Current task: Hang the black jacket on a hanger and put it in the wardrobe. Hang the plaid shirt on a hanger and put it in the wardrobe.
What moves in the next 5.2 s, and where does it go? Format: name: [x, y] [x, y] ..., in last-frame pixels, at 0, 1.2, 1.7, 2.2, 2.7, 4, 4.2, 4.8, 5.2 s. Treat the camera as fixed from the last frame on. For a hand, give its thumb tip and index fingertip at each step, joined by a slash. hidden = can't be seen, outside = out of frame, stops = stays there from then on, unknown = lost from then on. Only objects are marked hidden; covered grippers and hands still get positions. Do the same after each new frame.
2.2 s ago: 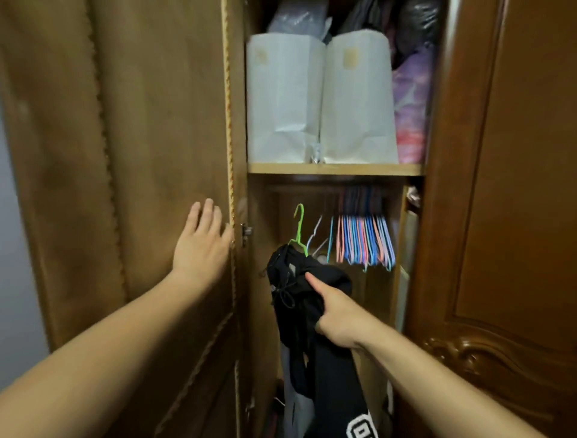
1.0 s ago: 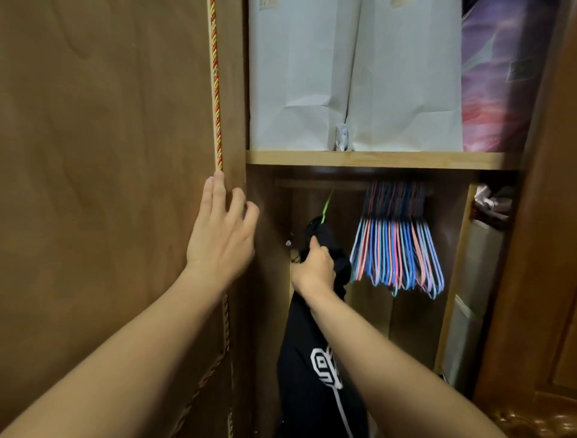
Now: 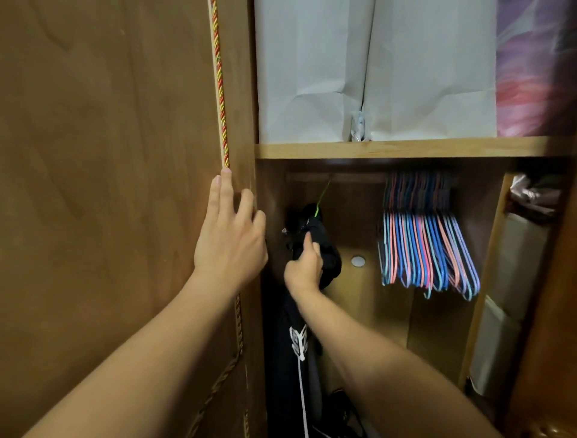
black hooded jacket: [293, 334] [294, 320] [294, 320] [294, 320] hidden hidden hidden hidden hidden
green wire hanger: [318, 206] [292, 202] [292, 202] hidden hidden hidden hidden hidden hidden
light blue wire hanger: hidden hidden [369, 224] [353, 320] outside hidden hidden hidden hidden
left hand: [255, 232]/[242, 224] [258, 232]/[241, 225] [256, 233]/[239, 228] [281, 280]/[281, 261] outside unknown
right hand: [300, 265]/[311, 232] [314, 249]/[315, 242] [374, 244]/[377, 240] [372, 385]/[370, 392] unknown

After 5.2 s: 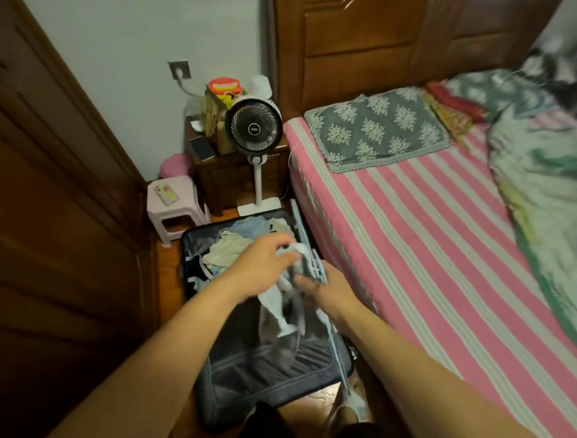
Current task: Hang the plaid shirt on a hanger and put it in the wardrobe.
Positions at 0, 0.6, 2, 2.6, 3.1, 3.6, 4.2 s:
light blue wire hanger: [317, 275] [374, 271] hidden outside outside hidden hidden
light blue plaid shirt: [284, 294] [300, 320] outside outside outside hidden hidden
left hand: [297, 251]/[300, 250] [247, 281]/[254, 281] unknown
right hand: [295, 281]/[298, 271] [359, 245]/[371, 247] unknown

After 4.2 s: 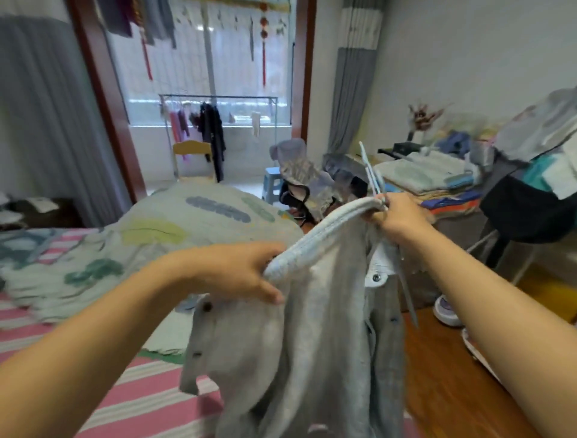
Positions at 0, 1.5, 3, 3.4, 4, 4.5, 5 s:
light blue wire hanger: [380, 212] [270, 372] [223, 197] [234, 153] [223, 184] [239, 258] [196, 188]
light blue plaid shirt: [311, 325] [273, 436] [238, 298] [232, 282] [250, 304] [255, 387] [226, 323]
left hand: [278, 292]/[281, 271] [258, 344]/[249, 363] [181, 195]/[177, 186] [217, 156]/[211, 159] [204, 195]/[207, 201] [209, 299]/[184, 310] [170, 177]/[160, 178]
right hand: [362, 213]/[366, 216] [296, 372]/[299, 392] [354, 181]/[347, 173] [295, 198]/[294, 197] [280, 152]/[292, 189] [309, 234]/[314, 261] [241, 179]/[239, 180]

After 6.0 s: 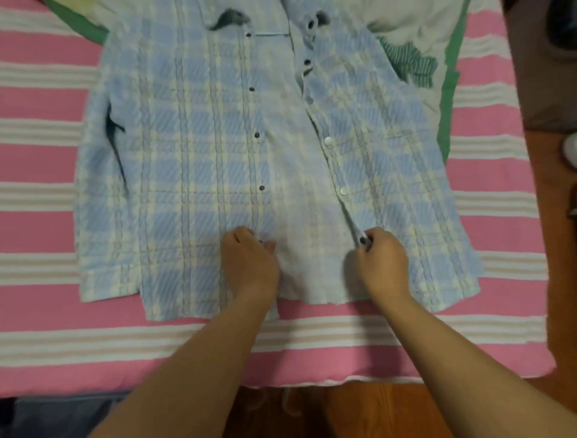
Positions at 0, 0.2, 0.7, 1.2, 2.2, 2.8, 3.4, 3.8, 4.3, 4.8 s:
light blue plaid shirt: [275, 158] [271, 159] [276, 159] [280, 161] [285, 165] [285, 159] [284, 164] [286, 171] [286, 168] [281, 169]
left hand: [268, 239]/[251, 238] [256, 247]/[252, 245] [262, 256]/[260, 245] [266, 262]/[262, 248] [272, 210]/[259, 214] [274, 211]/[269, 203] [261, 173]/[272, 170] [277, 166]/[264, 168] [278, 170]/[275, 161] [273, 175]/[272, 165]
right hand: [367, 246]/[363, 245] [331, 251]/[323, 247] [279, 257]/[275, 248] [274, 256]/[266, 256] [290, 212]/[289, 211] [284, 206]/[281, 202] [293, 187]/[288, 177] [291, 165]/[290, 166] [286, 171]/[283, 165] [287, 176]/[281, 167]

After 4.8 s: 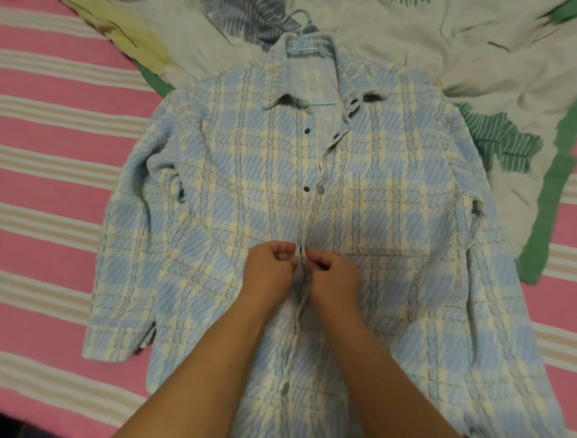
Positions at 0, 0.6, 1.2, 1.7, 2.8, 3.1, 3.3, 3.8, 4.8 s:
light blue plaid shirt: [307, 248] [303, 243] [306, 223] [304, 218] [304, 202] [305, 191] [300, 188] [298, 189] [300, 179]
left hand: [294, 257]/[294, 245] [289, 254]/[297, 245] [310, 188]/[294, 188] [304, 184]/[292, 193] [296, 152]/[298, 161] [314, 129]/[304, 128] [301, 134]/[297, 124] [296, 139]/[300, 128] [292, 101]/[302, 82]
right hand: [310, 259]/[307, 247] [309, 264]/[300, 252] [329, 199]/[326, 201] [317, 186]/[311, 190] [328, 169]/[317, 179] [319, 141]/[323, 146] [310, 138]/[313, 132] [312, 142]/[315, 133] [353, 122]/[337, 86]

